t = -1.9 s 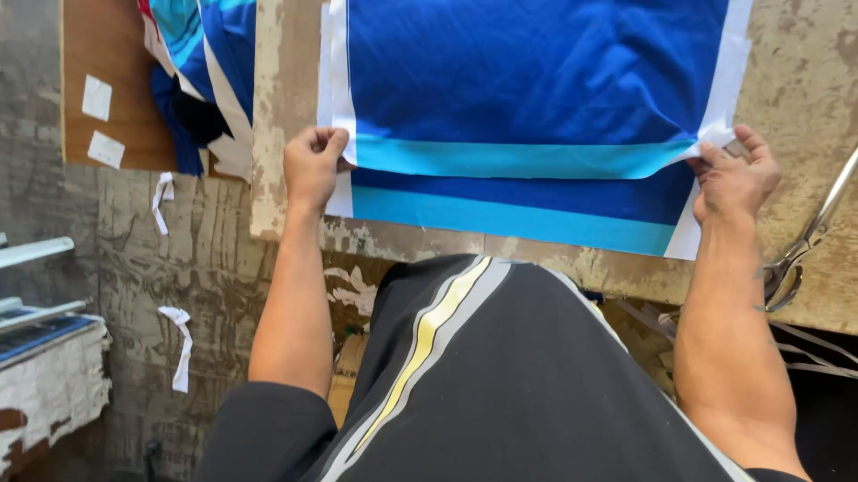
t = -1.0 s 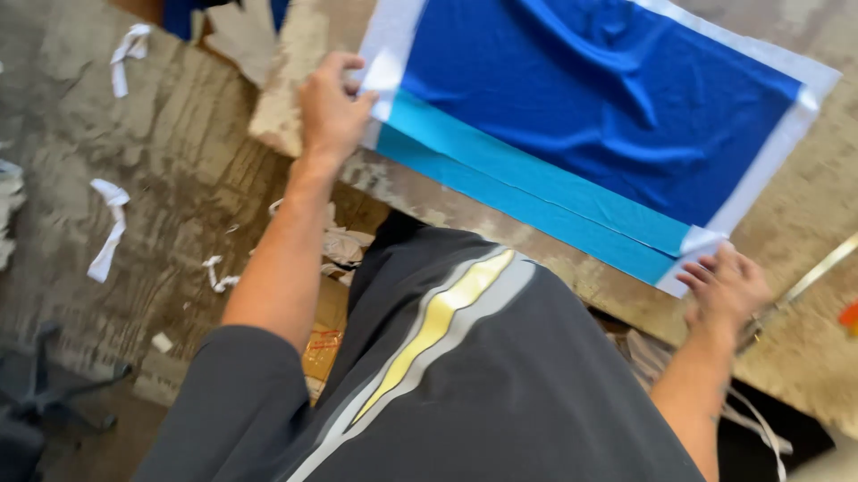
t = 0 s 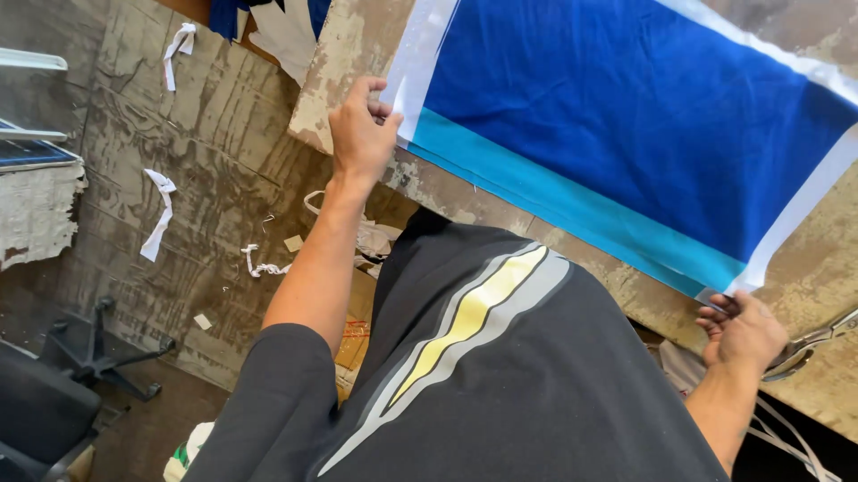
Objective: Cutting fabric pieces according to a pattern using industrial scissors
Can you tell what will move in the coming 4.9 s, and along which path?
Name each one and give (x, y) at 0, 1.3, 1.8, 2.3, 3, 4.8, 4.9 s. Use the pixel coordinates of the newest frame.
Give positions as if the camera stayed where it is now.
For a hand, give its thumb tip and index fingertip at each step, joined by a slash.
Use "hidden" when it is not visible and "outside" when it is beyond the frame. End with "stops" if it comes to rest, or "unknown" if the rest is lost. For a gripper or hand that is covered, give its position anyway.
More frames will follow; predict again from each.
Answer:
blue fabric panel with turquoise stripe and white border: (623, 127) (606, 132) (602, 132) (613, 132) (640, 108) stops
left hand: (401, 117)/(385, 82) (393, 116)/(385, 93) (395, 114)/(386, 92) (396, 114)/(390, 94) (462, 123)/(454, 76) outside (509, 22)/outside
right hand: (737, 291)/(735, 295) (739, 304)/(729, 312) (720, 301)/(707, 304) (726, 294)/(715, 303) (719, 241)/(750, 243) (816, 130)/outside (776, 147)/(839, 118)

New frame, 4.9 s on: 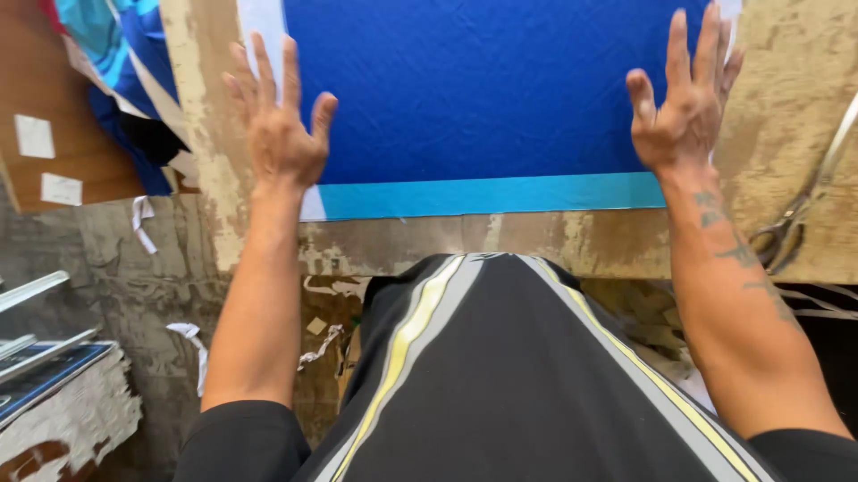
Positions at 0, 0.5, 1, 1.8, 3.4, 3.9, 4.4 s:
blue fabric panel with turquoise stripe and white border: (480, 94) (480, 94) (489, 102) (505, 99) (485, 122) stops
left hand: (334, 93)/(291, 40) (368, 91)/(333, 27) (291, 223)/(287, 225) (305, 209)/(312, 217) unknown
right hand: (632, 70)/(674, 15) (672, 95)/(737, 54) (636, 127)/(669, 74) (622, 126)/(660, 70) unknown

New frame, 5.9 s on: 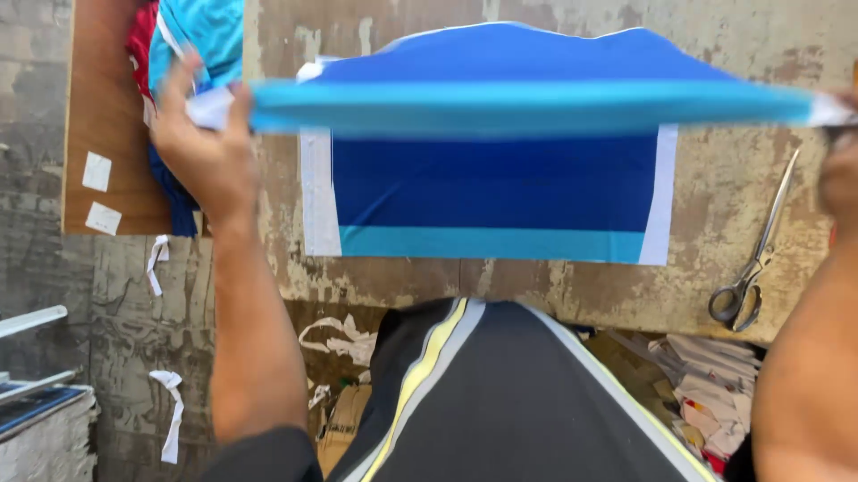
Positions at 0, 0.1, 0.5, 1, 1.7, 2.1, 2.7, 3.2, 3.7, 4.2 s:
blue fabric panel with turquoise stripe and white border: (516, 83) (508, 102) (504, 125) (505, 164) (510, 177) (486, 182) (483, 185) (475, 188) stops
left hand: (242, 82)/(194, 52) (292, 143)/(245, 119) (323, 195)/(301, 176) (323, 232)/(297, 214) (330, 243)/(310, 226) (326, 238)/(303, 223) (324, 237)/(302, 224) (369, 200)/(343, 176) (406, 191)/(376, 146) (478, 27)/(422, 3)

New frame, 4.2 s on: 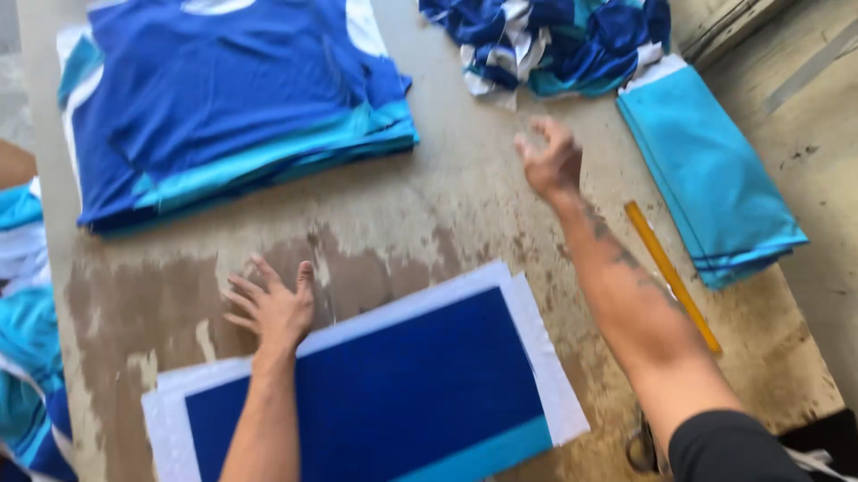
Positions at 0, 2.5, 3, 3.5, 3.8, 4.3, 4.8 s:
blue fabric panel with turquoise stripe and white border: hidden (288, 456) (403, 329) (355, 318) (364, 314) (391, 358) (396, 380)
left hand: (308, 268)/(248, 260) outside (106, 431)/(95, 423) outside (182, 477)/(191, 454) outside outside

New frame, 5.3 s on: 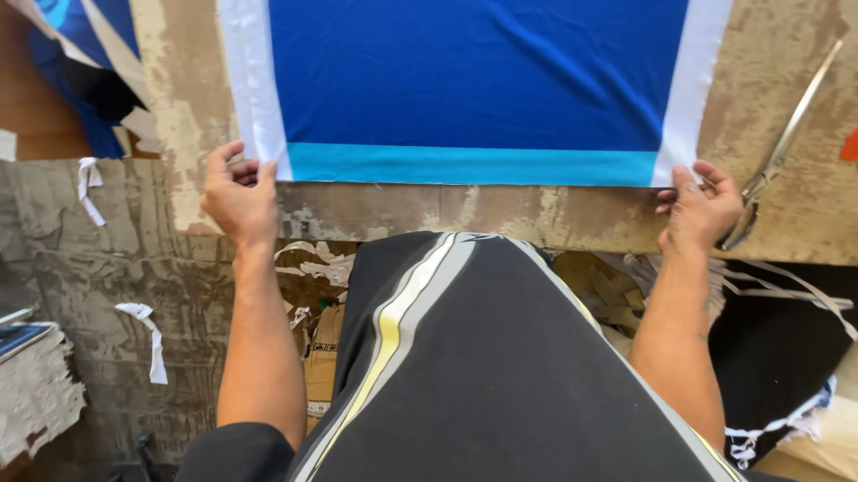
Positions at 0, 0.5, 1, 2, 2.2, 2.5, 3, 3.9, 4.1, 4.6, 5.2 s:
blue fabric panel with turquoise stripe and white border: (476, 78) (463, 75) (466, 88) (456, 90) (460, 75) (476, 72) stops
blue fabric panel with turquoise stripe and white border: hidden hidden hidden hidden hidden hidden hidden outside outside (823, 225) (594, 145)
left hand: (272, 164)/(241, 146) (269, 162)/(244, 149) (264, 170)/(243, 154) (265, 172)/(248, 158) (281, 129)/(258, 108) (352, 45)/outside outside outside outside (632, 150)/(715, 116) (252, 137)/(236, 106)
right hand: (678, 166)/(696, 166) (704, 144)/(726, 142) (677, 166)/(696, 168) (671, 174)/(688, 178) (679, 133)/(703, 133) (601, 47)/outside outside outside unknown

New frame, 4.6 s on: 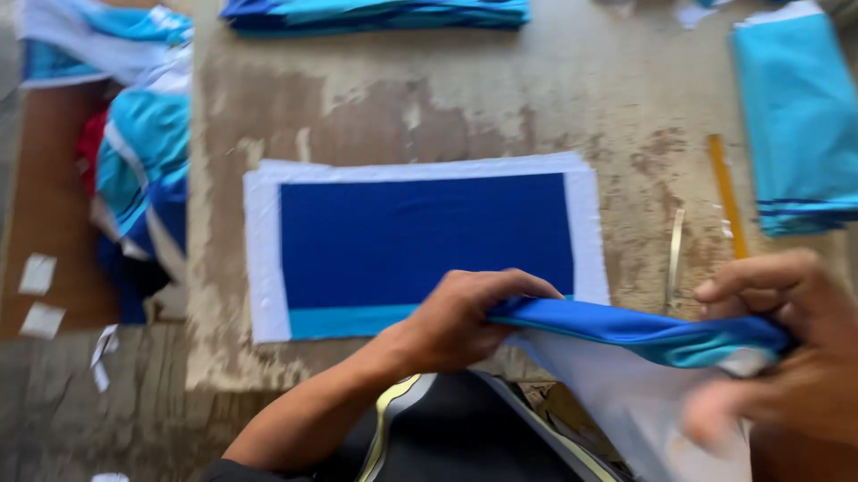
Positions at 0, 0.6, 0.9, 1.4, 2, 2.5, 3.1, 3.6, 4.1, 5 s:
blue fabric panel with turquoise stripe and white border: (643, 368) (503, 317) (488, 269) (450, 179) (430, 218) (424, 236) (430, 253) (442, 254) (425, 259) (435, 246)
left hand: (522, 320)/(558, 300) (263, 327)/(255, 309) (321, 290)/(271, 250) (172, 189)/(160, 183) (268, 269)/(272, 269) (260, 299)/(233, 285) (273, 334)/(249, 325) (276, 333)/(258, 323) (262, 339)/(246, 329) (320, 234)/(299, 210)
right hand: (710, 440)/(720, 291) (711, 302)/(692, 273) (694, 216)/(703, 213) (717, 198)/(708, 176) (597, 241)/(605, 235) (622, 256)/(633, 253) (611, 290)/(623, 288) (610, 296)/(621, 292) (604, 306)/(618, 303) (562, 217)/(582, 201)

